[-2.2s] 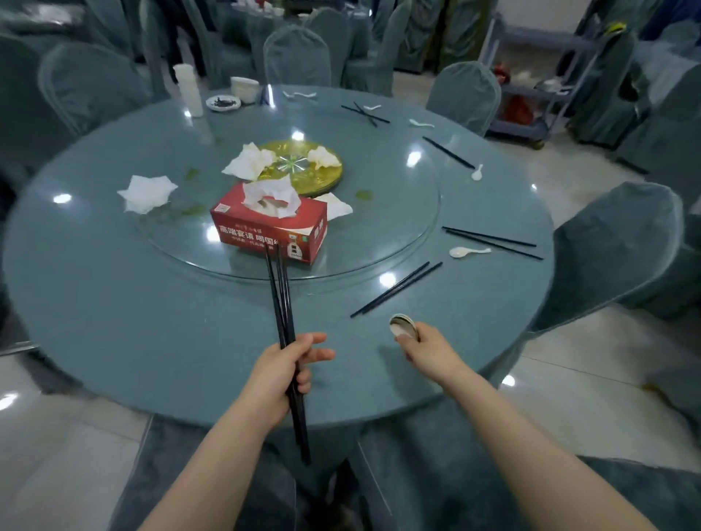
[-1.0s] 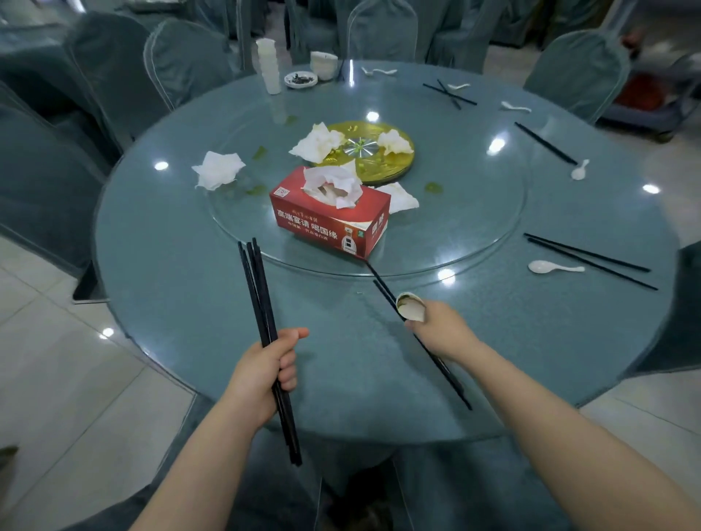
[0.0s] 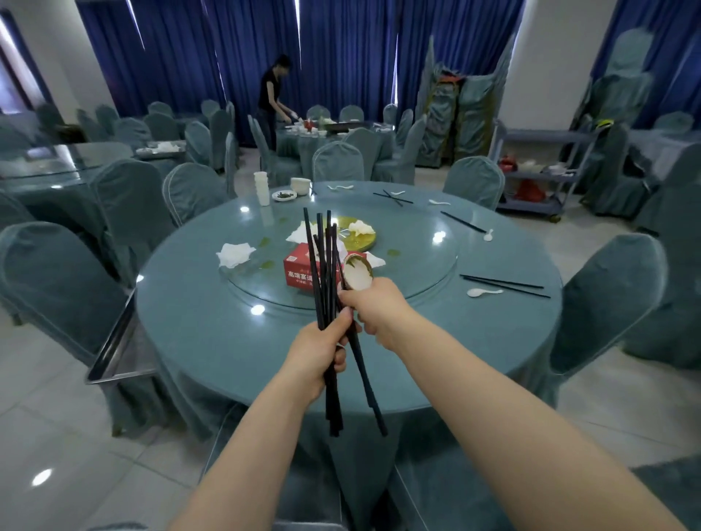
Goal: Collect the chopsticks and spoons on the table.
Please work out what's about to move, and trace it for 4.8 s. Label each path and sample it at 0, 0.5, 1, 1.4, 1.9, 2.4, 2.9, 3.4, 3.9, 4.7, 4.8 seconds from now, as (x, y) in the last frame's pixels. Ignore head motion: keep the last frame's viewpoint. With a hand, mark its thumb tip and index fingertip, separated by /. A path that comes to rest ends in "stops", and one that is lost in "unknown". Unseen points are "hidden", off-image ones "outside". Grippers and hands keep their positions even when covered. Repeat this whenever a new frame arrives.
bundle of black chopsticks: (325, 323) (545, 342) (629, 361) (656, 337) (618, 332) (527, 331) (514, 294) (526, 308) (526, 316) (540, 312) (544, 314)
stack of white spoons: (357, 274) (595, 297) (659, 314) (663, 284) (595, 276) (534, 286) (503, 266) (481, 283) (479, 292) (505, 291) (507, 291)
pair of black chopsticks: (355, 334) (589, 354) (650, 351) (672, 320) hidden hidden hidden hidden hidden hidden hidden
left hand: (348, 307)/(353, 328) (568, 329)/(587, 350) (630, 335)/(652, 358) (660, 314)/(673, 328) (606, 312)/(618, 307) (511, 315)/(519, 310) (495, 284)/(512, 284) (503, 301)/(525, 302) (503, 308)/(526, 310) (517, 304)/(539, 304) (521, 306)/(541, 306)
right hand: (341, 295)/(345, 297) (566, 317)/(581, 318) (634, 331)/(651, 332) (648, 299)/(647, 300) (600, 294)/(594, 294) (537, 297)/(534, 300) (501, 272)/(506, 275) (489, 286)/(486, 285) (489, 288)/(480, 289) (513, 291)/(509, 290) (516, 289)/(512, 290)

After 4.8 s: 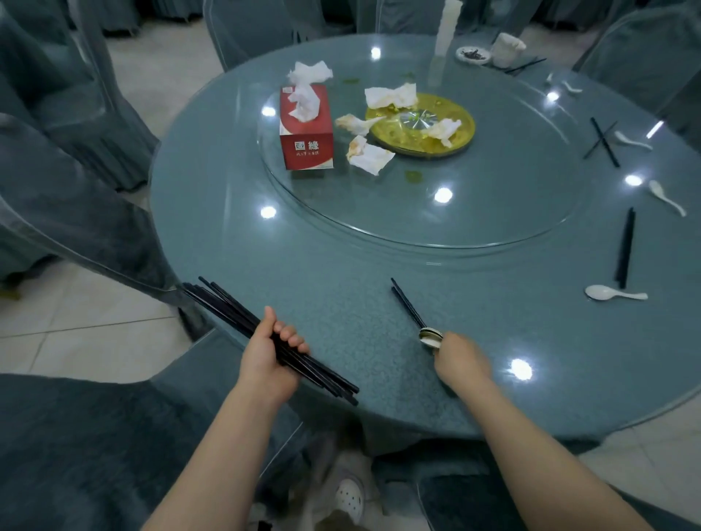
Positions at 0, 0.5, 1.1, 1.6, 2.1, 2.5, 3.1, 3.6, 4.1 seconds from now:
bundle of black chopsticks: (273, 340) (258, 373) (255, 497) (518, 530) outside outside outside outside (675, 275)
stack of white spoons: (432, 338) (349, 339) outside outside outside outside outside outside (673, 223)
pair of black chopsticks: (423, 326) (336, 348) (288, 494) hidden hidden hidden hidden hidden hidden
left hand: (273, 303)/(278, 329) (263, 335)/(288, 338) (279, 452)/(296, 467) (539, 492)/(580, 511) outside outside outside outside (644, 251)/(688, 264)
right hand: (442, 351)/(445, 347) (342, 359)/(360, 375) outside outside outside outside outside outside (693, 219)/(680, 226)

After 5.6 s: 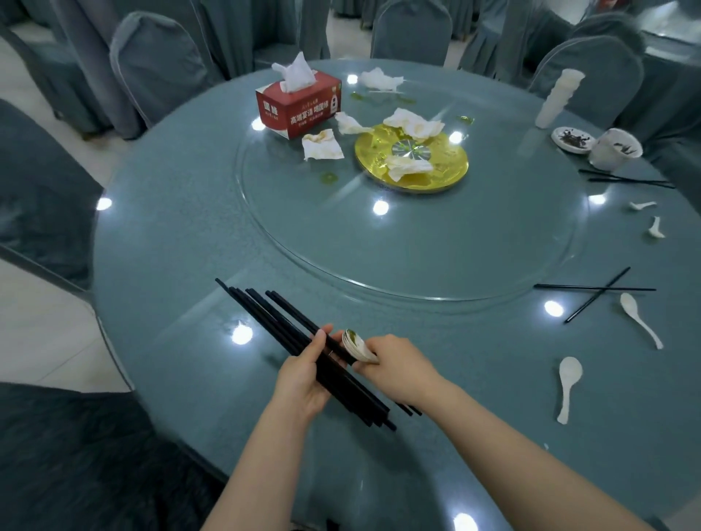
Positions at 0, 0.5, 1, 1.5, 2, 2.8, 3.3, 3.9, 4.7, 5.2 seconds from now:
bundle of black chopsticks: (308, 355) (231, 393) (186, 423) (185, 421) (244, 383) (379, 337) (428, 308) (469, 291) (474, 279) (438, 280)
stack of white spoons: (358, 347) (346, 350) (343, 340) (327, 360) (413, 372) (587, 389) (569, 352) (590, 325) (566, 308) (570, 283)
pair of black chopsticks: (342, 351) (264, 382) (223, 409) (221, 409) hidden hidden hidden hidden hidden hidden
pair of black chopsticks: (597, 291) (597, 291) (597, 291) (597, 291) (597, 291) (597, 291) (597, 291) (597, 291) (571, 302) (547, 283)
white ceramic spoon: (340, 378) (340, 378) (340, 378) (325, 363) hidden hidden hidden hidden hidden hidden
white ceramic spoon: (567, 384) (567, 384) (567, 384) (567, 384) (567, 384) (567, 384) (553, 350) hidden hidden hidden
left hand: (325, 332)/(336, 330) (243, 369)/(251, 365) (196, 397)/(206, 391) (195, 395)/(205, 389) (262, 357)/(270, 355) (387, 300)/(390, 323) (437, 273)/(438, 290) (476, 261)/(478, 276) (470, 250)/(483, 263) (436, 252)/(451, 263)
right hand: (355, 361)/(367, 366) (346, 364)/(350, 363) (347, 355)/(354, 346) (324, 371)/(337, 353) (412, 376)/(417, 380) (559, 389)/(573, 401) (562, 359)/(575, 363) (588, 335)/(600, 332) (585, 303)/(569, 296) (578, 284)/(560, 273)

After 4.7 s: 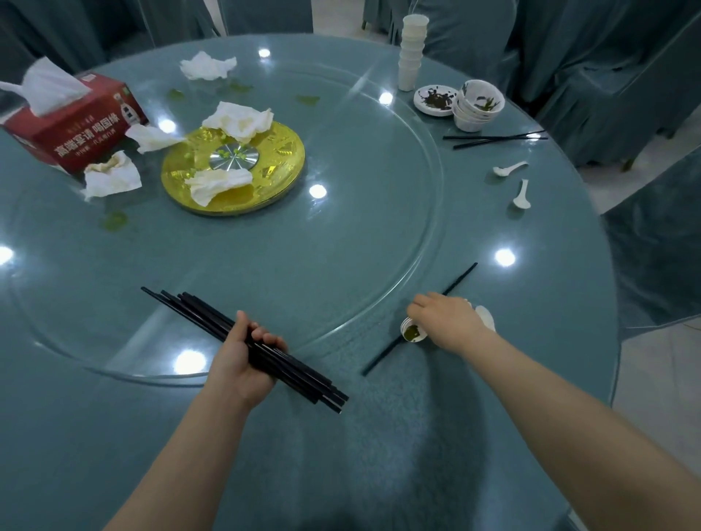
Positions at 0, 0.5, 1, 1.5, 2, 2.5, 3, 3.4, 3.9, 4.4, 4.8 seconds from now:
bundle of black chopsticks: (248, 349) (177, 374) (132, 422) outside outside outside outside (245, 421) (310, 379) (276, 423) outside
stack of white spoons: (413, 330) (380, 321) (271, 325) (92, 402) (24, 460) (5, 493) (92, 495) (377, 389) (484, 317) (455, 349) (459, 490)
pair of black chopsticks: (422, 317) (365, 315) (296, 343) (178, 418) (136, 444) (138, 445) (240, 409) (308, 385) hidden hidden hidden
left hand: (245, 307)/(253, 326) (177, 332)/(189, 349) (146, 369)/(158, 379) (91, 473)/(110, 488) (11, 507)/(16, 523) (27, 519)/(16, 522) (93, 469)/(98, 513) (258, 379)/(262, 396) (315, 340)/(327, 348) (283, 377)/(289, 391) outside
right hand: (432, 319)/(416, 314) (389, 320)/(368, 308) (236, 357)/(244, 339) (63, 440)/(71, 440) outside/(5, 497) outside outside (348, 407)/(369, 396) (485, 328)/(495, 328) (468, 366)/(469, 355) (466, 516)/(466, 475)

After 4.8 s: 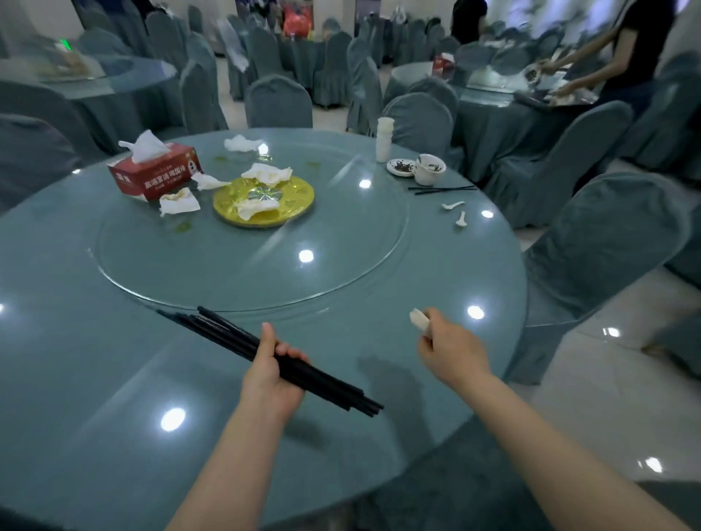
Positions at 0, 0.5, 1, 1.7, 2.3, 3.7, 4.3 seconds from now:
bundle of black chopsticks: (274, 361) (356, 417) outside (668, 307) (588, 268) (463, 244) (457, 234)
stack of white spoons: (421, 321) (583, 378) outside outside (644, 208) (457, 227) (447, 209)
left hand: (272, 317)/(276, 340) (359, 358)/(363, 410) outside (678, 271)/outside (588, 240)/(610, 247) (452, 225)/(465, 226) (448, 215)/(459, 216)
right hand: (425, 330)/(424, 315) (582, 388)/(576, 355) outside outside (653, 212)/(644, 212) (461, 224)/(456, 223) (455, 209)/(449, 208)

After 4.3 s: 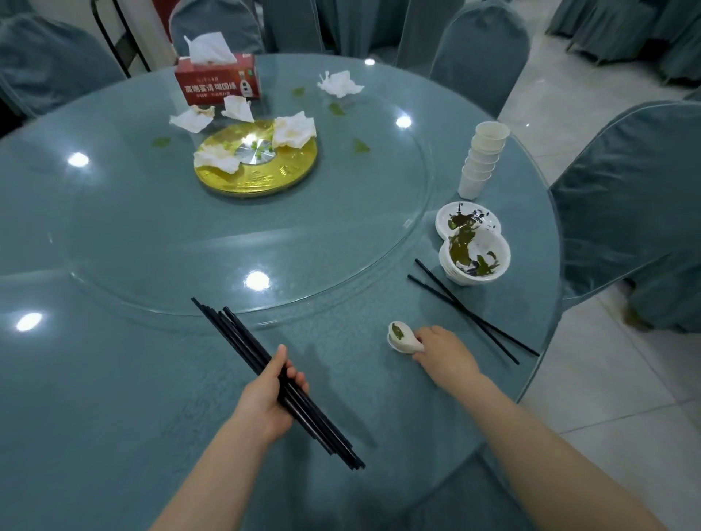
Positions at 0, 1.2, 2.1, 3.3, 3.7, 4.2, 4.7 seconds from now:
bundle of black chopsticks: (279, 383) (447, 314) (453, 318) stops
stack of white spoons: (404, 338) (567, 367) (484, 416) hidden outside outside outside
left hand: (291, 346)/(291, 365) (452, 320)/(458, 323) (438, 434)/(447, 405) unknown
right hand: (412, 351)/(416, 340) (576, 383)/(574, 378) (489, 447)/(487, 432) unknown

